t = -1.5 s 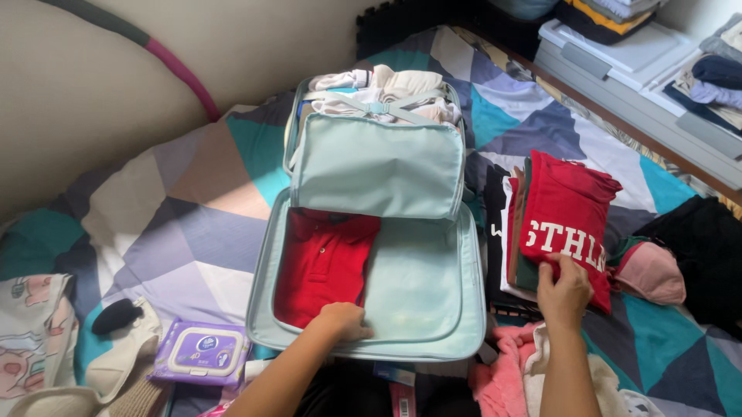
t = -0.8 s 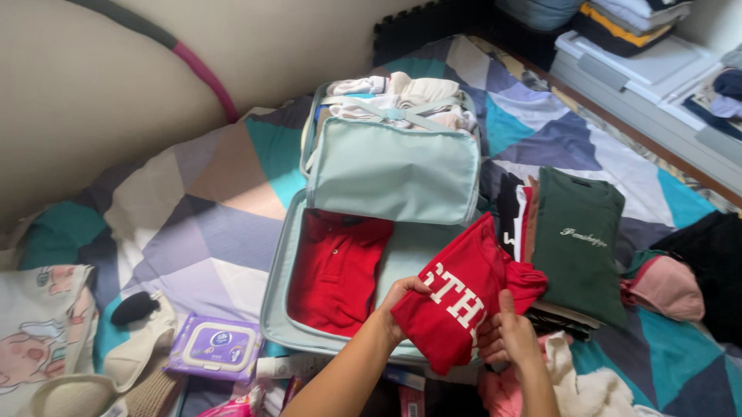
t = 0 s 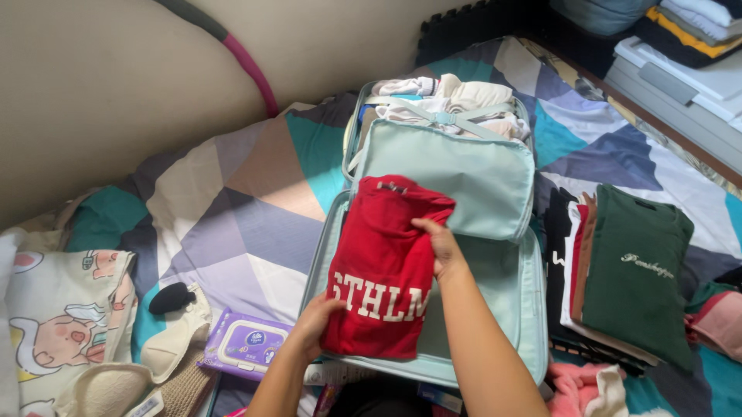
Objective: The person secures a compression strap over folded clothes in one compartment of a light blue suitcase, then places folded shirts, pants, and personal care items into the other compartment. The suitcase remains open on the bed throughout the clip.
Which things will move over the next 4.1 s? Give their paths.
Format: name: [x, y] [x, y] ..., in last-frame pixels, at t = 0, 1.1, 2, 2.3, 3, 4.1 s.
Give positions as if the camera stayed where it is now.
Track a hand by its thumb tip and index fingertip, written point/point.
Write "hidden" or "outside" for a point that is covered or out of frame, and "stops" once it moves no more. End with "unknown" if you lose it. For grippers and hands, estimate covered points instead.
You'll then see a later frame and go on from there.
red STHLM t-shirt: [383, 269] [373, 288] [369, 284] [372, 285] [380, 273] [379, 277]
dark green Penshoppe t-shirt: [640, 272] [640, 272] [640, 272] [640, 272] [640, 272] [655, 266]
left hand: [344, 307]/[349, 290] [375, 365]/[381, 353] [395, 359]/[406, 358] [397, 359]/[405, 357] [399, 352]/[399, 286] [396, 326]/[389, 285]
right hand: [414, 225]/[404, 218] [354, 251]/[357, 223] [347, 262]/[352, 230] [351, 270]/[353, 235] [407, 300]/[391, 273] [627, 298]/[624, 284]

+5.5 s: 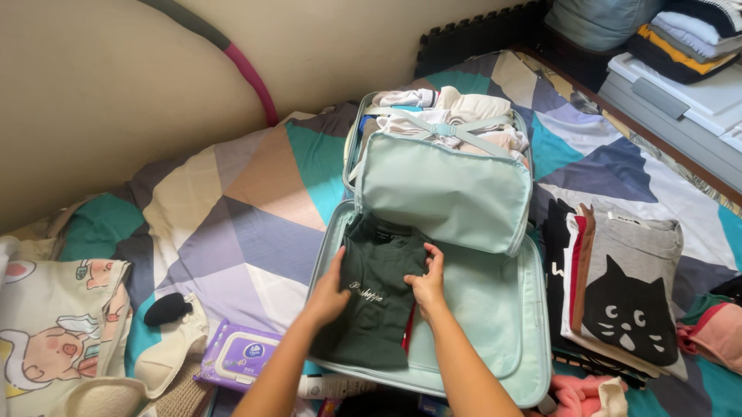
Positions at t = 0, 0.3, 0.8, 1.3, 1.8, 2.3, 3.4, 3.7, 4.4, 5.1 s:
dark green Penshoppe t-shirt: [373, 292] [380, 283] [377, 295] [377, 300] [370, 284] [380, 291] [384, 277] stops
gray t-shirt with black cat print: [632, 287] [632, 287] [632, 287] [632, 287] [632, 287] [632, 287] [632, 287] [632, 287] [666, 291] [541, 321]
left hand: [341, 287]/[340, 245] [345, 282]/[352, 243] [383, 370]/[380, 328] [369, 277]/[368, 268] [356, 170]/[355, 171] [393, 242]/[383, 221] [414, 293]/[377, 252] [407, 292]/[401, 239] [453, 337]/[435, 307] [470, 290]/[510, 306]
right hand: [404, 278]/[426, 243] [410, 263]/[411, 239] [358, 274]/[359, 243] [356, 272]/[358, 240] [351, 273]/[355, 235] [368, 271]/[374, 233] [420, 272]/[421, 243] [509, 273]/[504, 244] [616, 330]/[623, 322] [485, 350]/[482, 345]

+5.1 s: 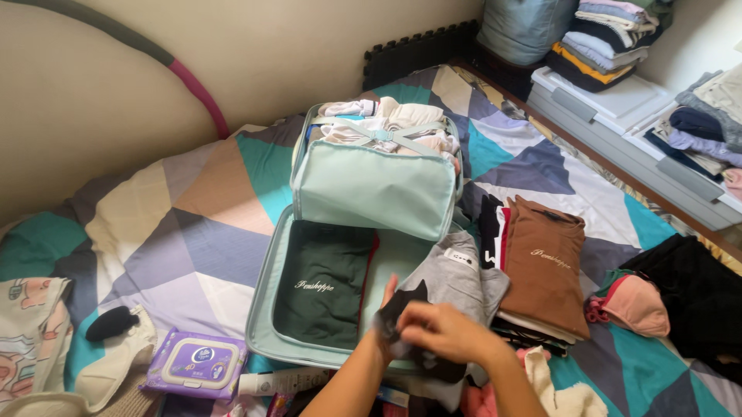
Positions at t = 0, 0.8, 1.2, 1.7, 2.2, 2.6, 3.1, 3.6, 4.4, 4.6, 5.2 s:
gray t-shirt with black cat print: [450, 301] [399, 296] [404, 287] [402, 281] [422, 269] [454, 282] [454, 282] [454, 282] [454, 282] [454, 282] hidden
brown Penshoppe t-shirt: [545, 266] [545, 266] [545, 266] [545, 266] [545, 266] [545, 266] [545, 266] [550, 238] [414, 340] [396, 312] [404, 289]
left hand: [403, 284]/[439, 295] [357, 296]/[378, 296] [365, 345]/[368, 317] [379, 355]/[375, 325] [373, 344]/[369, 329] [375, 357]/[393, 338] [378, 351]/[388, 334] [401, 319]/[399, 307] [379, 315]/[411, 319] [365, 302]/[393, 301] [372, 325]/[371, 290]
right hand: [408, 335]/[408, 331] [427, 265]/[427, 250] [412, 292]/[431, 260] [391, 266]/[401, 237] [457, 262]/[447, 245] [536, 310]/[519, 276] [527, 306]/[516, 273] [554, 270]/[543, 255] [461, 295]/[444, 289] [428, 274]/[427, 265] [429, 259]/[456, 239]

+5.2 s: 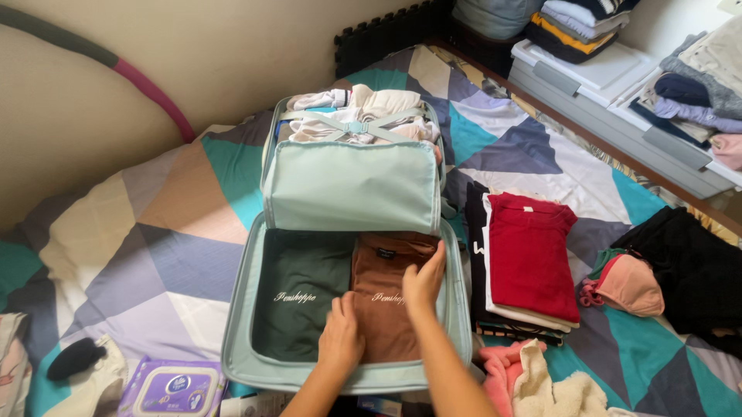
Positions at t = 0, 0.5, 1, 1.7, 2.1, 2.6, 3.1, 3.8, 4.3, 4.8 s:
plain red t-shirt: [531, 255] [531, 255] [531, 255] [512, 269] [400, 328] [386, 302] [393, 299] stops
beige folded top with white layer: hidden hidden hidden [539, 263] [539, 263] [539, 263] [539, 263] [539, 263] [543, 256] [545, 247]
left hand: [360, 335]/[357, 299] [387, 377]/[414, 348] [388, 372]/[416, 342] [398, 302]/[406, 308] [371, 298]/[399, 301] [350, 286]/[364, 278] [382, 325]/[377, 281] [432, 365]/[424, 317] [431, 361]/[422, 312] [435, 345]/[419, 315]
right hand: [415, 262]/[443, 239] [381, 272]/[369, 241] [461, 278]/[451, 264] [484, 283]/[480, 276] [427, 318]/[437, 334] [413, 281]/[426, 258] [406, 288]/[402, 260] [401, 273]/[398, 253] [521, 311]/[519, 291] [539, 281]/[543, 265]

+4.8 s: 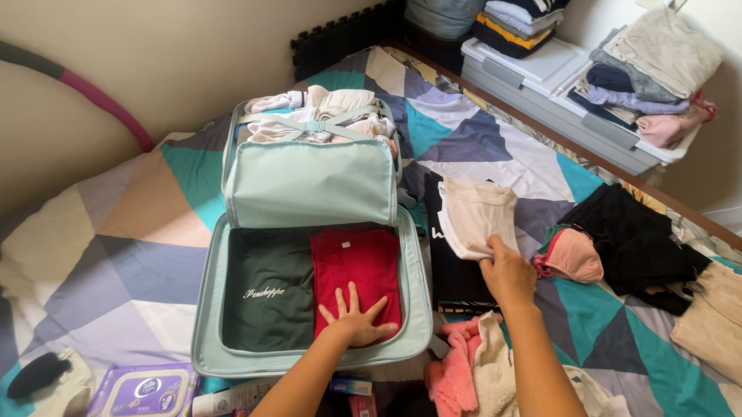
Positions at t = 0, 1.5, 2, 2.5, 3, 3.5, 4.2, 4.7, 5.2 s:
beige folded top with white layer: [479, 218] [350, 286] [357, 278] [355, 280] [360, 275] [361, 268] [346, 283] stops
black Champion t-shirt: [450, 261] [450, 261] [450, 261] [450, 261] [450, 261] [450, 261] [450, 261] [459, 223] [384, 298]
left hand: [397, 325]/[382, 299] [323, 311]/[325, 299] [364, 323]/[356, 286] [359, 347]/[383, 311] [387, 274]/[385, 237] [391, 252]/[391, 220] [384, 328]/[376, 282] [378, 286]/[381, 283] [358, 283]/[392, 290]
right hand: [486, 255]/[489, 241] [381, 249]/[376, 247] [388, 272]/[405, 248] [388, 335]/[386, 335] [402, 226]/[406, 215] [431, 233]/[425, 217] [454, 291]/[448, 279] [437, 248]/[437, 237] [363, 378]/[374, 306]

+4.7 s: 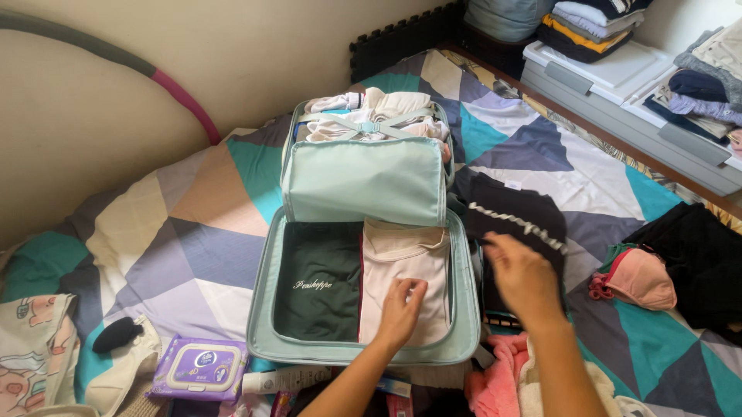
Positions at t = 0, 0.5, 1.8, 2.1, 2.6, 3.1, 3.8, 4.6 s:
black Champion t-shirt: [516, 226] [434, 295] [322, 268] [320, 265] [325, 265] [325, 267] [322, 277] [323, 267]
left hand: [425, 285]/[427, 283] [405, 280]/[439, 291] [295, 223]/[290, 210] [317, 300]/[309, 294] [288, 336]/[296, 329] [297, 330]/[299, 304] [305, 324]/[303, 305] [348, 321]/[312, 264]
right hand: [490, 251]/[489, 240] [409, 372]/[423, 303] [289, 349]/[288, 331] [302, 352]/[301, 341] [331, 336]/[327, 328] [336, 314]/[336, 302] [332, 324]/[334, 312] [310, 255]/[305, 228]

